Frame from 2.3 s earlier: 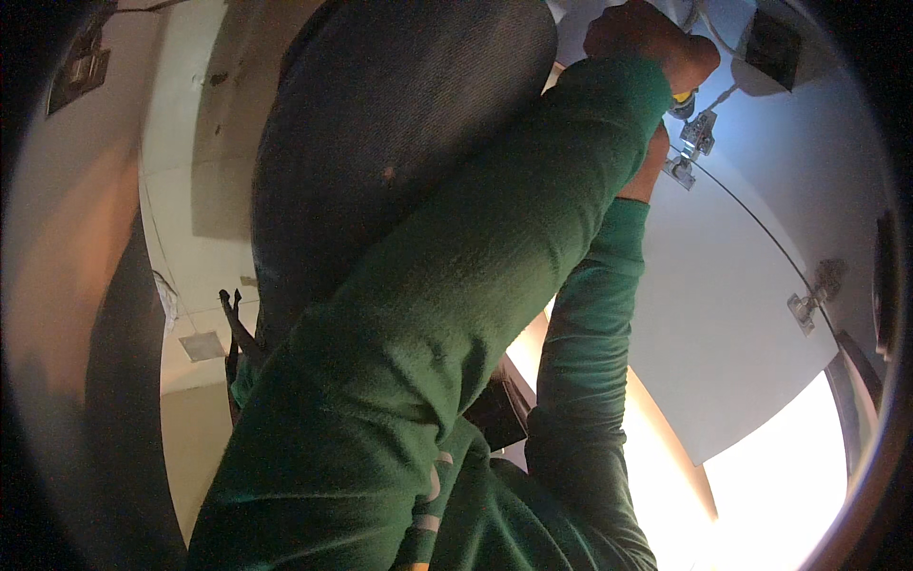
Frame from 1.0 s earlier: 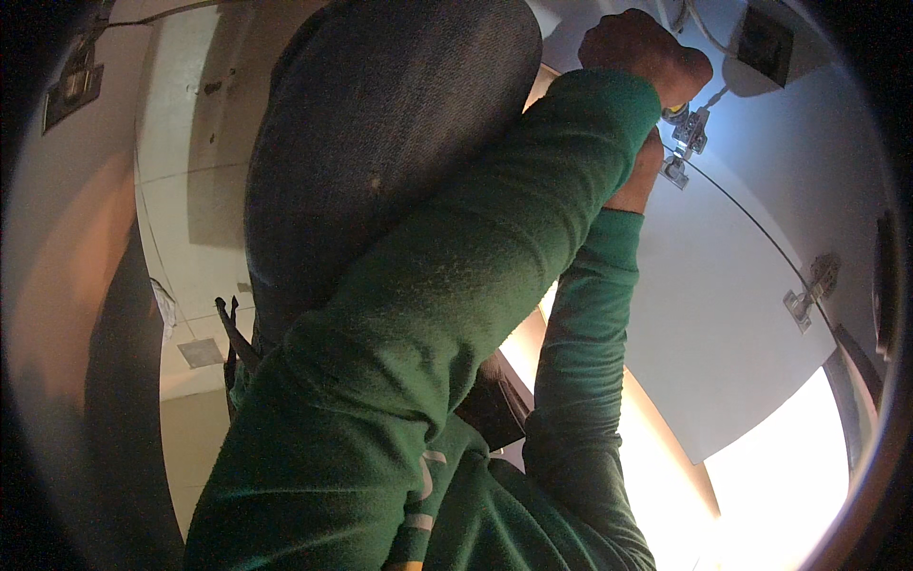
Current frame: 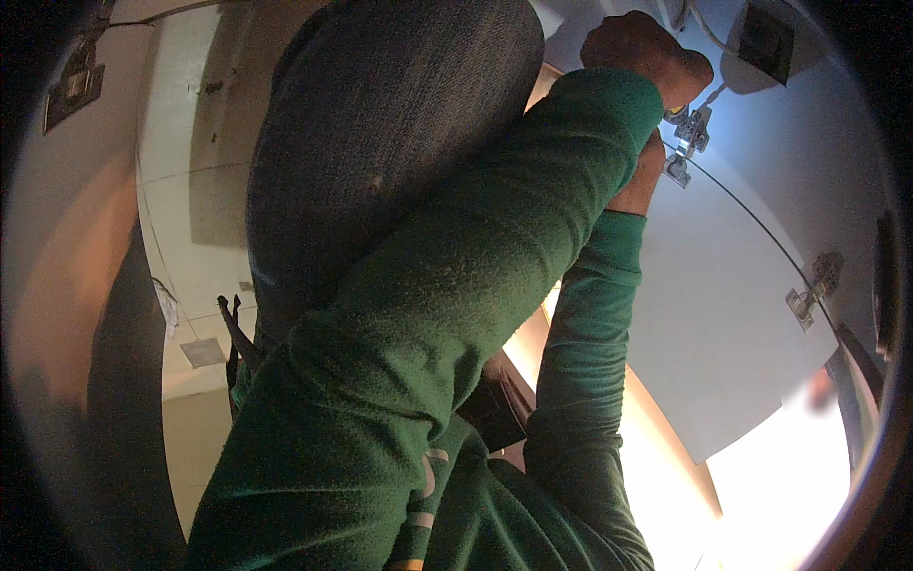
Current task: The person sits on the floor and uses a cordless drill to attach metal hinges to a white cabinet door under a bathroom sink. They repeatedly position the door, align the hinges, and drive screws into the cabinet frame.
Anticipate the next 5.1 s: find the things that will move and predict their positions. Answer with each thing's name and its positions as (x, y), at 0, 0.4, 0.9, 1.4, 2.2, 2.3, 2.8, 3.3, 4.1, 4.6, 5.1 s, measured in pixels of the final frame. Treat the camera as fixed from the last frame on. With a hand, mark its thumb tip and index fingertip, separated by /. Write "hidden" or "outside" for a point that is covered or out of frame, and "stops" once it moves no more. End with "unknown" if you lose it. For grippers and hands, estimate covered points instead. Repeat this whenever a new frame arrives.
left hand: (685, 57)/(656, 44) (683, 57)/(655, 47) (685, 58)/(658, 51) (689, 60)/(662, 55) (689, 50)/(665, 65) unknown
right hand: (599, 108)/(615, 116) (597, 107)/(613, 118) (593, 110)/(614, 115) (590, 114)/(609, 103) (587, 99)/(604, 101) (588, 99)/(604, 102) (587, 94)/(601, 100) (588, 100)/(604, 102) (581, 106)/(604, 103) (586, 112)/(613, 116) (585, 109)/(603, 97)

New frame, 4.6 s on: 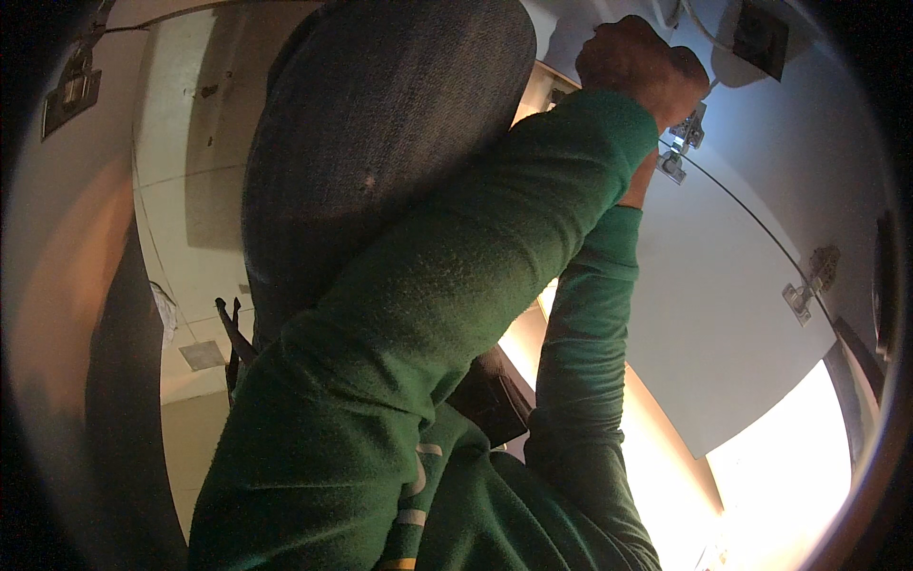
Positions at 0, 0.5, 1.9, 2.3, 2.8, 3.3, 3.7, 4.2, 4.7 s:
right hand: (575, 104)/(602, 106) (574, 101)/(591, 87) (583, 107)/(597, 107) (587, 104)/(602, 105) (595, 105)/(609, 108) (593, 94)/(612, 96) (589, 91)/(606, 90) (597, 89)/(607, 91) (591, 140)/(607, 126)

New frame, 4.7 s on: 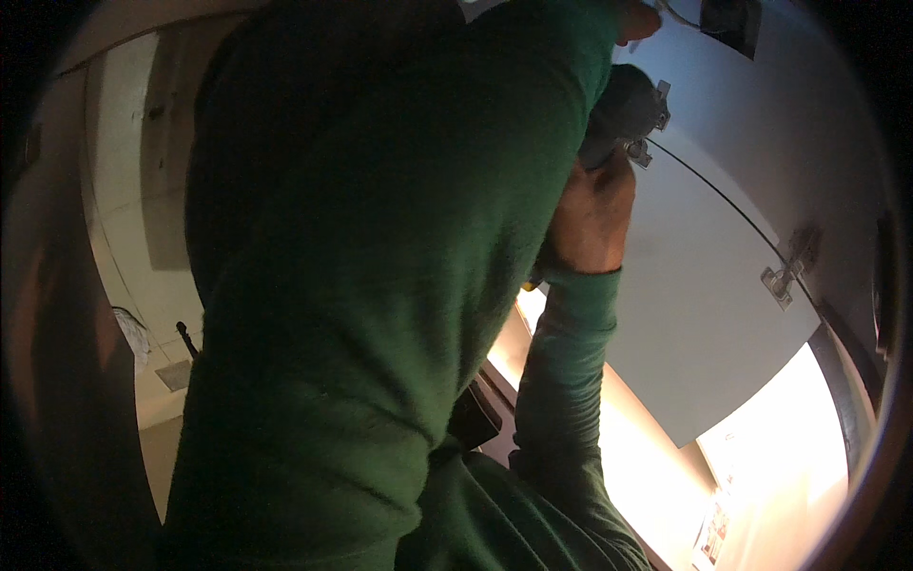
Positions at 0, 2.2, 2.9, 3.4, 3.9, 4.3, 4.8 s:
black and yellow cordless drill: (616, 117) (609, 78) (609, 99) (601, 101) stops
left hand: (685, 29)/(665, 31) (623, 26)/(645, 77) (620, 51)/(634, 94) (625, 119)/(634, 92) (618, 132)/(629, 93) (600, 81)/(626, 100) (606, 87)/(626, 98)
right hand: (556, 140)/(574, 126) (566, 113)/(601, 94) (572, 125)/(602, 120) (569, 120)/(594, 118) (564, 125)/(587, 125) (565, 121)/(585, 109) (565, 124)/(585, 114)

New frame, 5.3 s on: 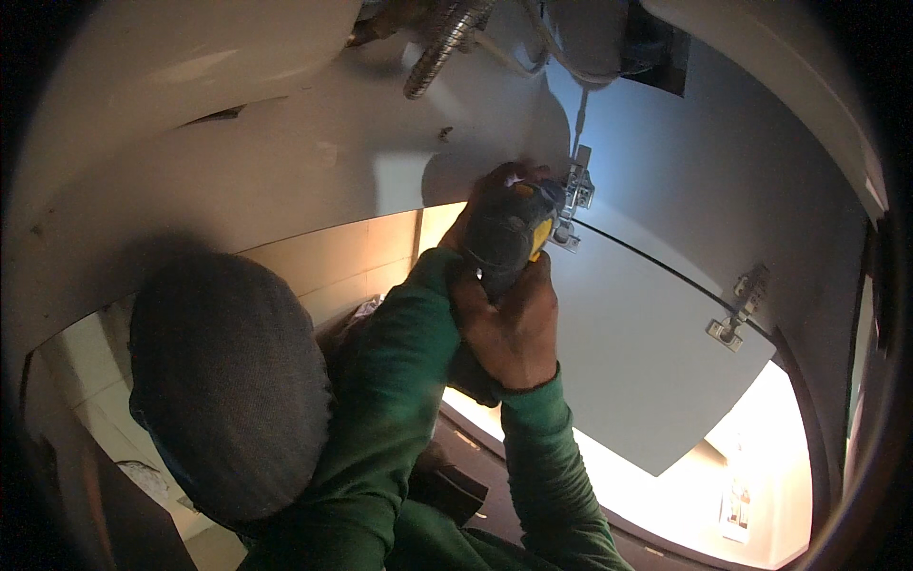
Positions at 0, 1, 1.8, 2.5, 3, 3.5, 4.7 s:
black and yellow cordless drill: (509, 243) (656, 180) (595, 157) (597, 148) (571, 158) (564, 159) (536, 165)
metal cabinet hinge: (576, 196) (559, 193) (558, 187) (573, 202) (574, 206) (571, 205) (565, 196)
left hand: (503, 183)/(530, 177) (547, 189)/(549, 174) (557, 185)/(558, 181) (560, 188)/(556, 185) (556, 190)/(553, 181) (552, 177)/(552, 165) (549, 177)/(546, 173)
right hand: (470, 277)/(501, 251) (670, 288)/(651, 241) (614, 214)/(618, 168) (617, 213)/(629, 209) (633, 205)/(623, 186) (618, 196)/(616, 191) (574, 220)/(600, 230)

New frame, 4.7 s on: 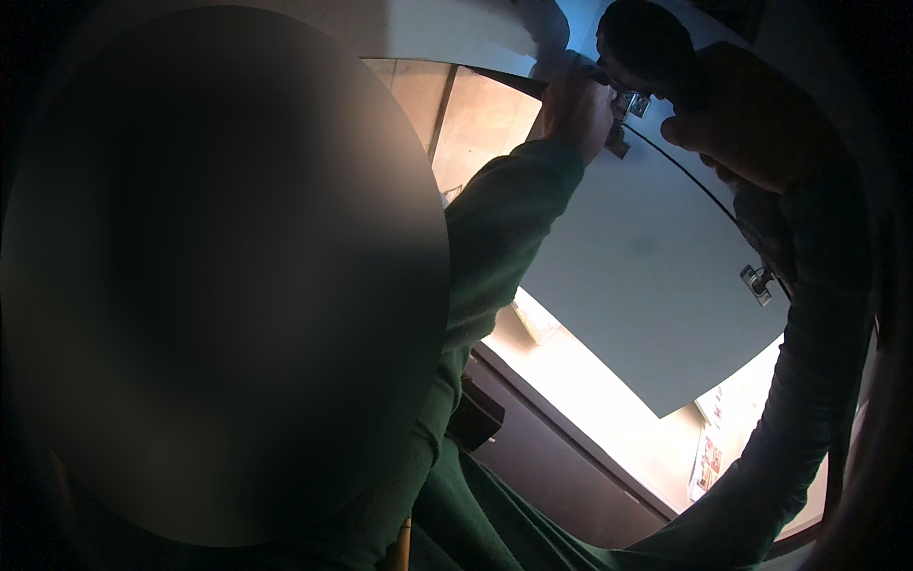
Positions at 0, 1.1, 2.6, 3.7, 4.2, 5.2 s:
black and yellow cordless drill: (651, 57) (673, 65) (709, 114) (568, 343) (537, 333) (459, 280)
metal cabinet hinge: (629, 111) (633, 119) (615, 82) (630, 141) (640, 145) (636, 131)
left hand: (611, 91)/(608, 87) (615, 101)/(615, 92) (606, 85)/(609, 73) (616, 108)/(615, 93) (605, 104)/(610, 87) (572, 57)/(573, 64)
right hand: (676, 122)/(702, 139) (662, 132)/(687, 127) (682, 206)/(673, 161) (530, 369)/(549, 343) (508, 351)/(515, 336) (456, 315)/(464, 288)

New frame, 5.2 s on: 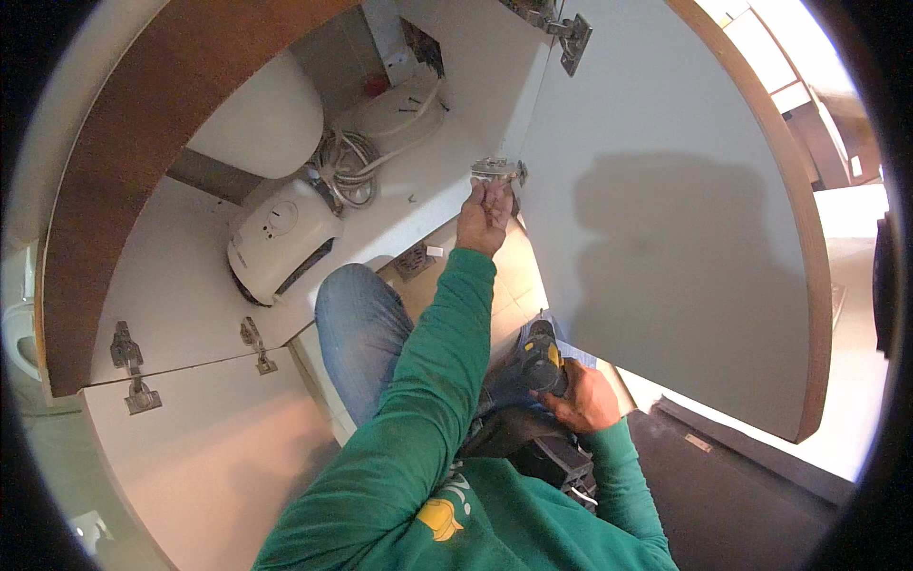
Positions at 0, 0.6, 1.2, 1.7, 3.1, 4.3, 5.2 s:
black and yellow cordless drill: (535, 364) (547, 372) (536, 371) (534, 368) (514, 391) (582, 372) (591, 376)
white cabinet door with wood edge: (678, 214) (678, 214) (678, 214) (678, 214) (619, 240) (626, 227) (626, 227)
metal cabinet hinge: (498, 171) (503, 174) (497, 177) (499, 190) (499, 190) (499, 190) (491, 199)
left hand: (478, 179)/(487, 178) (495, 183)/(505, 177) (487, 191)/(501, 186) (486, 213)/(491, 218) (596, 386)/(589, 298) (511, 227)/(502, 216) (504, 194)/(498, 216)
right hand: (541, 393)/(561, 371) (543, 408)/(562, 384) (536, 405)/(552, 382) (522, 400)/(546, 380) (519, 409)/(534, 398) (570, 411)/(577, 399) (573, 426)/(579, 412)

